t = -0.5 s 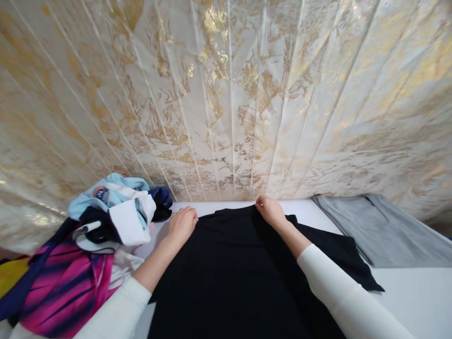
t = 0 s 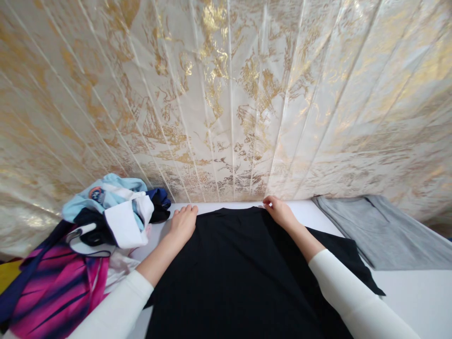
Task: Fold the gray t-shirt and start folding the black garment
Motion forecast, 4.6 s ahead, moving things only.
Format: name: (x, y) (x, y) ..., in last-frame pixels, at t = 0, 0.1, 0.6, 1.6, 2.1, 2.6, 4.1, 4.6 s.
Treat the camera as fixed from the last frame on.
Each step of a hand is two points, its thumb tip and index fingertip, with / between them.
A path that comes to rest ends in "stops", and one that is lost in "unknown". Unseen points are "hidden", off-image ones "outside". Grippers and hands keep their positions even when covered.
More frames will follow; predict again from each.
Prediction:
black t-shirt: (239, 278) (239, 278) (244, 274) (253, 278) (256, 279) (256, 280) (253, 281) (252, 278)
left hand: (192, 216)/(198, 215) (200, 214)/(205, 213) (217, 210)/(217, 210) (288, 232)/(283, 218) (293, 233)/(284, 215) (294, 233)/(284, 214) (337, 274)/(328, 246) (339, 277)/(320, 245)
right hand: (265, 205)/(263, 205) (268, 207)/(267, 208) (269, 204)/(268, 205) (337, 220)/(337, 223) (344, 225)/(350, 233) (373, 227)/(371, 230) (349, 277)/(363, 285) (340, 260)/(337, 252)

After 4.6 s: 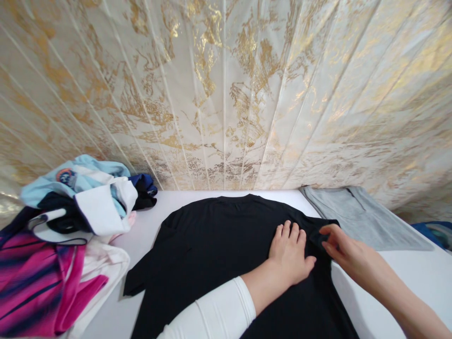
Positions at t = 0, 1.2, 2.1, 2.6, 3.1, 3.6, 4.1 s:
black t-shirt: (239, 262) (236, 267) (227, 260) (221, 262) (222, 266) (218, 264) (214, 259)
left hand: (318, 258)/(304, 231) (203, 214)/(200, 200) (216, 210)/(218, 198) (173, 213)/(182, 200) (176, 243)/(172, 243) (161, 212)/(169, 209) (166, 214)/(165, 212)
right hand: (320, 244)/(318, 237) (270, 217)/(271, 203) (235, 210)/(241, 196) (235, 210)/(241, 196) unknown

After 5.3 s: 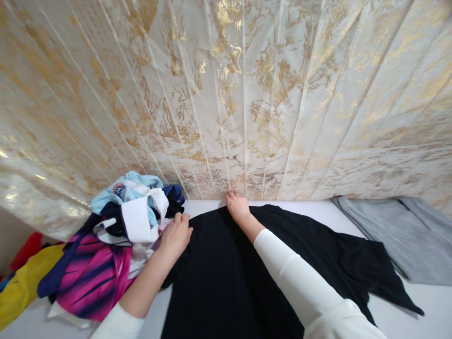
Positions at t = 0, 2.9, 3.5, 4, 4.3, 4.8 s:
black t-shirt: (237, 275) (275, 299) (268, 280) stops
right hand: (229, 200)/(227, 202) (261, 233)/(255, 226) (273, 241)/(269, 225) (282, 259)/(269, 248) (279, 261)/(272, 258) (278, 272)/(270, 273)

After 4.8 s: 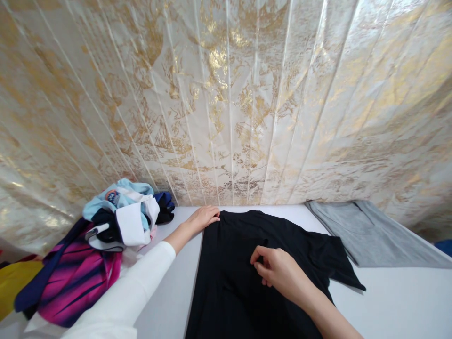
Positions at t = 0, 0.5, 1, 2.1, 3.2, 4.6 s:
left hand: (220, 219)/(217, 220) (220, 247)/(222, 232) (227, 260)/(221, 239) (237, 267)/(229, 244) (208, 236)/(214, 224) (231, 246)/(228, 229)
right hand: (258, 266)/(252, 268) (255, 266)/(247, 262) (253, 303)/(246, 298) (203, 214)/(206, 215) (250, 245)/(253, 246) (249, 307)/(241, 305)

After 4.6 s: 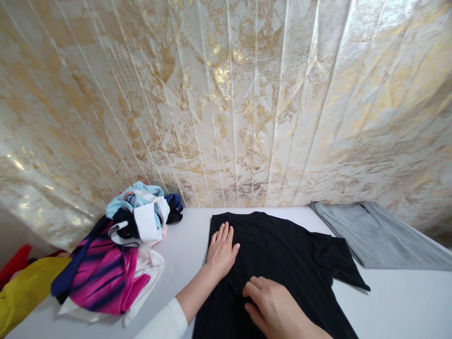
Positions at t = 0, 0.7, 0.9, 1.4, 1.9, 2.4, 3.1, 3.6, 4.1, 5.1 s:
black t-shirt: (258, 271) (259, 276) (263, 276) (268, 276) (254, 275) (257, 273) (255, 272) (255, 270) (253, 271) (259, 273)
left hand: (236, 245)/(233, 229) (246, 271)/(242, 247) (257, 269)/(252, 245) (279, 274)/(270, 247) (246, 237)/(240, 230) (247, 258)/(254, 235) (241, 262)/(248, 246) (241, 256)/(250, 247) (241, 254)/(251, 248) (248, 264)/(256, 263)
right hand: (253, 300)/(246, 299) (258, 255)/(252, 237) (298, 233)/(292, 222) (319, 235)/(319, 236) (251, 226)/(251, 232) (272, 217)/(263, 219) (271, 215)/(261, 216) (267, 212)/(263, 215) (272, 212)/(268, 212) (271, 214)/(267, 217)

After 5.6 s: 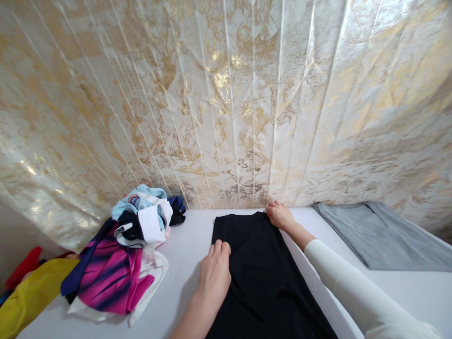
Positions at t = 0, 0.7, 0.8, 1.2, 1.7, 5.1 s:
black t-shirt: (256, 273) (259, 279) (260, 281) (256, 277) (260, 299) (266, 324)
left hand: (219, 265)/(231, 258) (249, 283)/(250, 258) (249, 274)/(250, 253) (247, 245)/(248, 231) outside outside
right hand: (271, 213)/(269, 217) (259, 259)/(260, 238) (256, 250)/(259, 230) (254, 227)/(258, 214) (249, 261)/(243, 259) (250, 266)/(244, 261)

